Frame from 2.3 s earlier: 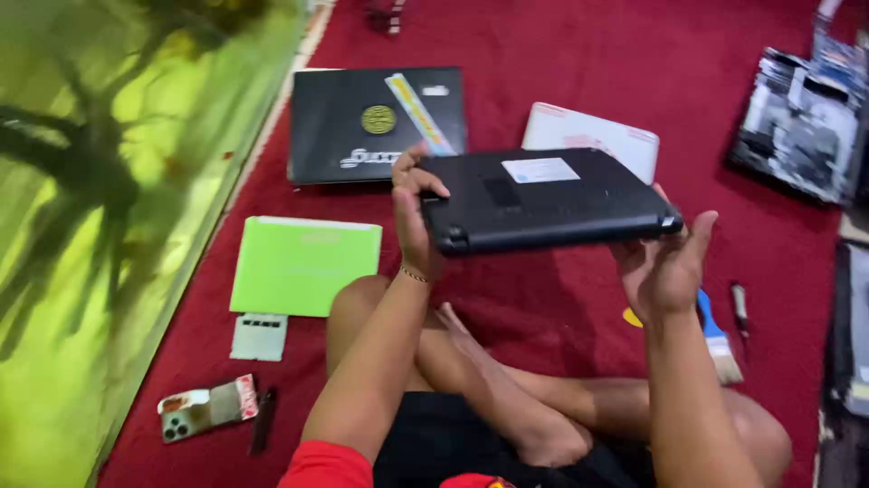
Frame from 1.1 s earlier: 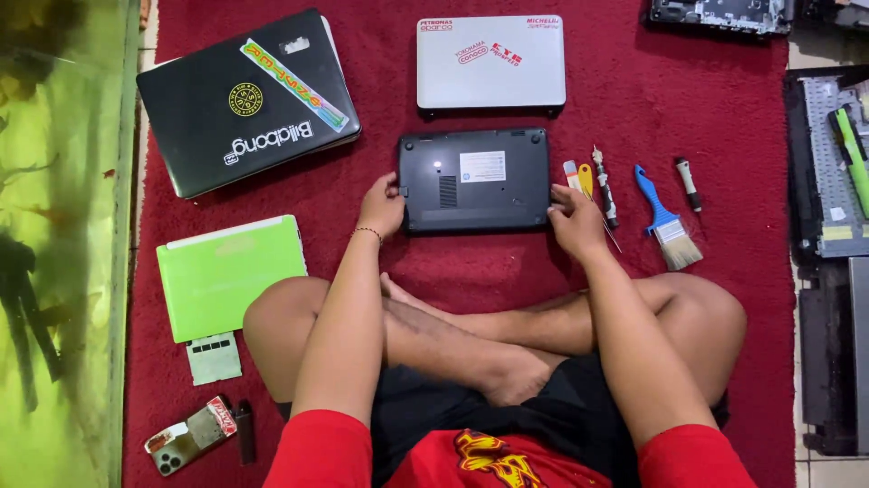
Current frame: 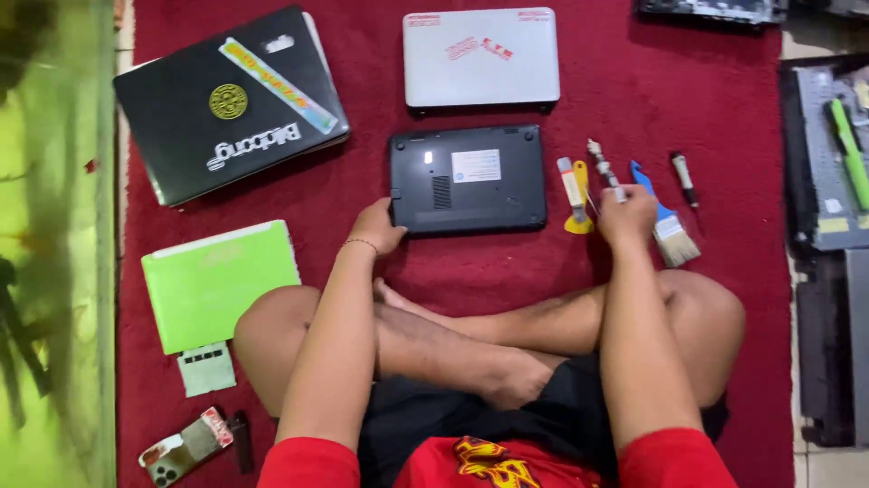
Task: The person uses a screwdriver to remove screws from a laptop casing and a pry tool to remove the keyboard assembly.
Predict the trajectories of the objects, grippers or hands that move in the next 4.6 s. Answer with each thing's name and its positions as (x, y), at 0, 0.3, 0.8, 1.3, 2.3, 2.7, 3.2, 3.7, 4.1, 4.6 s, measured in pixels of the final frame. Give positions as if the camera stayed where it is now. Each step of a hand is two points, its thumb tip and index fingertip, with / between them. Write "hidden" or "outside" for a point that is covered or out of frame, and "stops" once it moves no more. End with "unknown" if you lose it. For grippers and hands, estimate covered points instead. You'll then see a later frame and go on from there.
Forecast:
black and white screwdriver: (607, 172) (563, 162) (427, 219) (416, 221) (387, 220) (386, 222) (386, 224) (386, 226) hidden hidden
left hand: (407, 229)/(393, 202) (393, 228)/(382, 187) (397, 227)/(392, 227) (397, 227)/(395, 231) (405, 222)/(406, 220) (403, 230)/(402, 218) (412, 222)/(406, 206) (399, 231)/(395, 224) (401, 232)/(398, 227) (402, 226)/(404, 222)
right hand: (612, 191)/(619, 191) (582, 183)/(586, 166) (441, 221)/(445, 210) (431, 226)/(437, 216) (402, 210)/(402, 207) (392, 223)/(397, 208) (403, 220)/(397, 207) (402, 229)/(386, 205) (402, 214)/(398, 200) (391, 229)/(393, 204)

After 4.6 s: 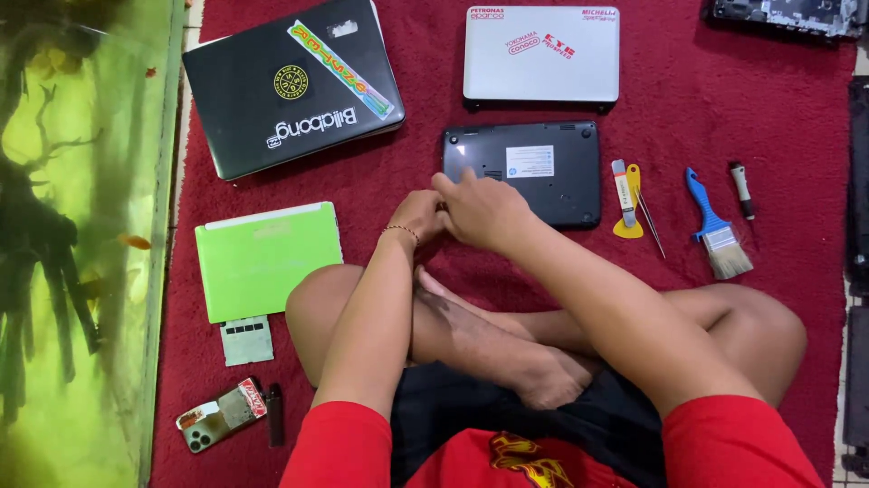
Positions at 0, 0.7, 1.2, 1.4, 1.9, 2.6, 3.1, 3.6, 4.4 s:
black and white screwdriver: hidden (456, 215) (488, 204) (528, 205) (627, 212) (624, 213) (625, 210) (615, 212) (607, 212)
left hand: (448, 216)/(450, 213) (454, 227)/(457, 216) (456, 223)/(458, 218) (472, 236)/(471, 233) (480, 262)/(477, 255) (477, 233)/(469, 184) (478, 233)/(470, 182) (476, 236)/(470, 181) (468, 238)/(470, 182)
right hand: (444, 217)/(448, 192) (469, 210)/(470, 193) (493, 204)/(499, 195) (539, 213)/(546, 200) (635, 213)/(649, 206) (634, 215)/(642, 208) (639, 209)/(646, 205) (620, 218)/(625, 211) (612, 214)/(618, 206)

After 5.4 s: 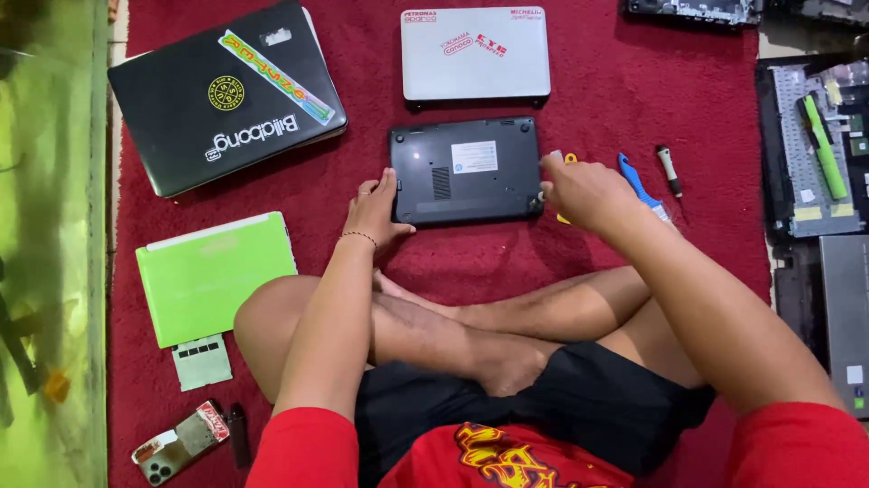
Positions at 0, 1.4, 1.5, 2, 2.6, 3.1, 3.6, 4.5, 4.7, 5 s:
small black laptop with white label: (466, 171) (466, 171) (466, 171) (466, 171) (466, 171) (466, 171) (466, 171) (466, 174) (478, 173) (490, 159)
black and white screwdriver: (542, 197) (542, 196) (546, 195) (548, 194) (537, 211) (535, 189) (528, 186) (541, 177) (577, 170) (594, 123)
left hand: (411, 232)/(391, 171) (413, 233)/(394, 173) (413, 233)/(394, 173) (413, 233)/(395, 173) (462, 230)/(467, 208) (440, 242)/(438, 243) (428, 260)/(419, 252) (415, 231)/(385, 192) (414, 216)/(399, 178) (424, 183)/(409, 149)
right hand: (552, 190)/(556, 161) (552, 199)/(548, 167) (552, 202)/(552, 171) (557, 206)/(554, 177) (562, 214)/(557, 198) (556, 195)/(559, 182) (543, 205)/(541, 189) (527, 219)/(546, 214) (543, 206)/(576, 203) (556, 164)/(592, 163)

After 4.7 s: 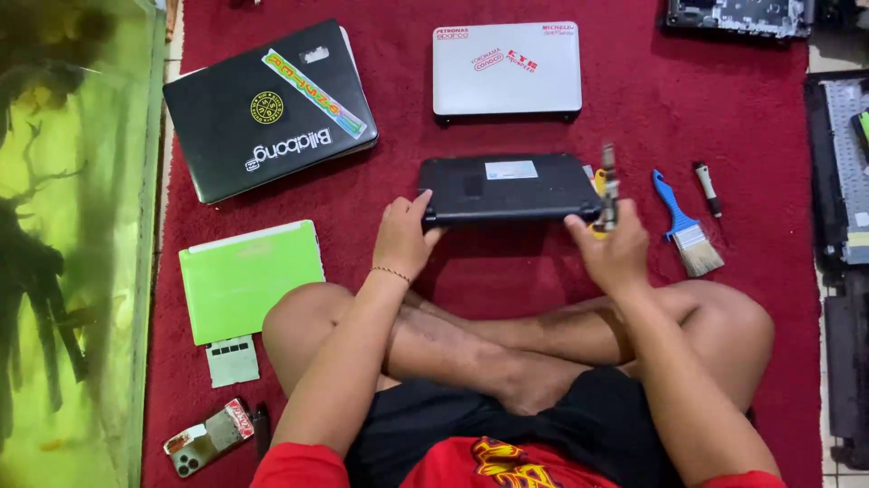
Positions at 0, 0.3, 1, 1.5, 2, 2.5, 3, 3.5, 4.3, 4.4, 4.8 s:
small black laptop with white label: (506, 188) (519, 175) (502, 176) (500, 206) (494, 201) (485, 202) (483, 202) (485, 204) (480, 206) (480, 207) (476, 214)
black and white screwdriver: (610, 187) (629, 140) (536, 152) (505, 181) (514, 171) (473, 179) (473, 178) (475, 177) (438, 183) (437, 179) (442, 169)
left hand: (441, 229)/(428, 191) (453, 197)/(439, 163) (465, 196)/(463, 174) (466, 221)/(461, 192) (465, 205)/(461, 179) (466, 214)/(460, 187) (466, 215)/(462, 188) (466, 215)/(462, 187) (468, 208)/(458, 189) stops
right hand: (572, 223)/(607, 221) (588, 181)/(625, 181) (548, 166)/(555, 145) (522, 182)/(531, 162) (530, 168)/(541, 153) (482, 171)/(494, 162) (480, 174)/(492, 162) (485, 172)/(495, 160) (453, 178)/(448, 175) (449, 179)/(452, 170) (438, 170)/(457, 147)

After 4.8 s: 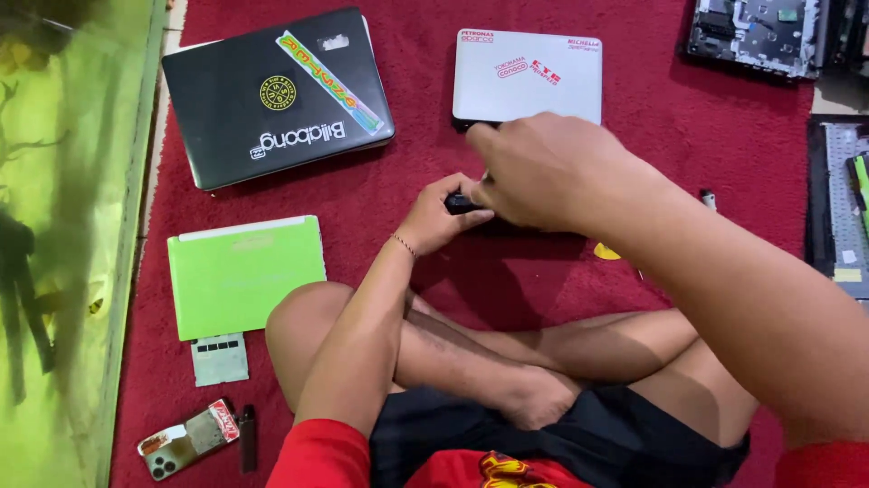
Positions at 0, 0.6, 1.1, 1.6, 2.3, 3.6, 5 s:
small black laptop with white label: (500, 225) (502, 221) (503, 222) (495, 224) (495, 224) (504, 220) (551, 214)
black and white screwdriver: (485, 180) (477, 190) (482, 183) (488, 176) (480, 185) (495, 177) (580, 167)
left hand: (492, 217)/(479, 201) (493, 214)/(478, 194) (494, 214)/(484, 192) (494, 212)/(483, 194) (492, 213)/(482, 192) (493, 210)/(486, 190) (502, 199)/(504, 195)
right hand: (482, 181)/(501, 158) (492, 170)/(491, 148) (469, 161)/(489, 142) (479, 176)/(483, 145) (490, 175)/(469, 148) (503, 179)/(506, 162) (592, 160)/(602, 148)

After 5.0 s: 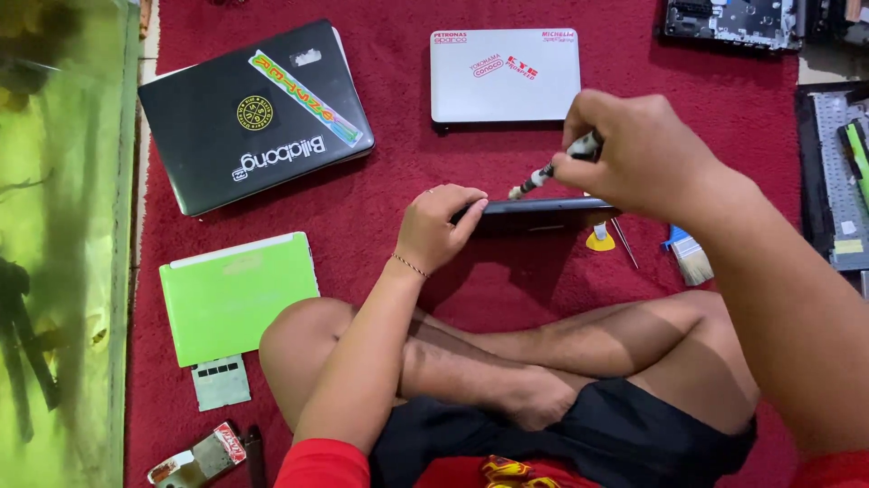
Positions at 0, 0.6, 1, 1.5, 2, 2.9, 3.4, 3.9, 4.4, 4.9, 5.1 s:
small black laptop with white label: (532, 214) (533, 218) (531, 217) (532, 218) (532, 218) (533, 218) (529, 220) (529, 220) (515, 214) stops
black and white screwdriver: (554, 167) (546, 183) (546, 184) (546, 184) (546, 184) (543, 184) (527, 198) (518, 201) (527, 187) (526, 189) (524, 193)
right hand: (565, 159)/(574, 145) (550, 175)/(563, 163) (554, 175)/(565, 162) (550, 178)/(563, 166) (545, 177)/(562, 166) (546, 176)/(560, 164) (539, 186)/(572, 182) (529, 186)/(562, 174) (536, 197)/(525, 154) (547, 203)/(525, 155) (534, 193)/(522, 162)

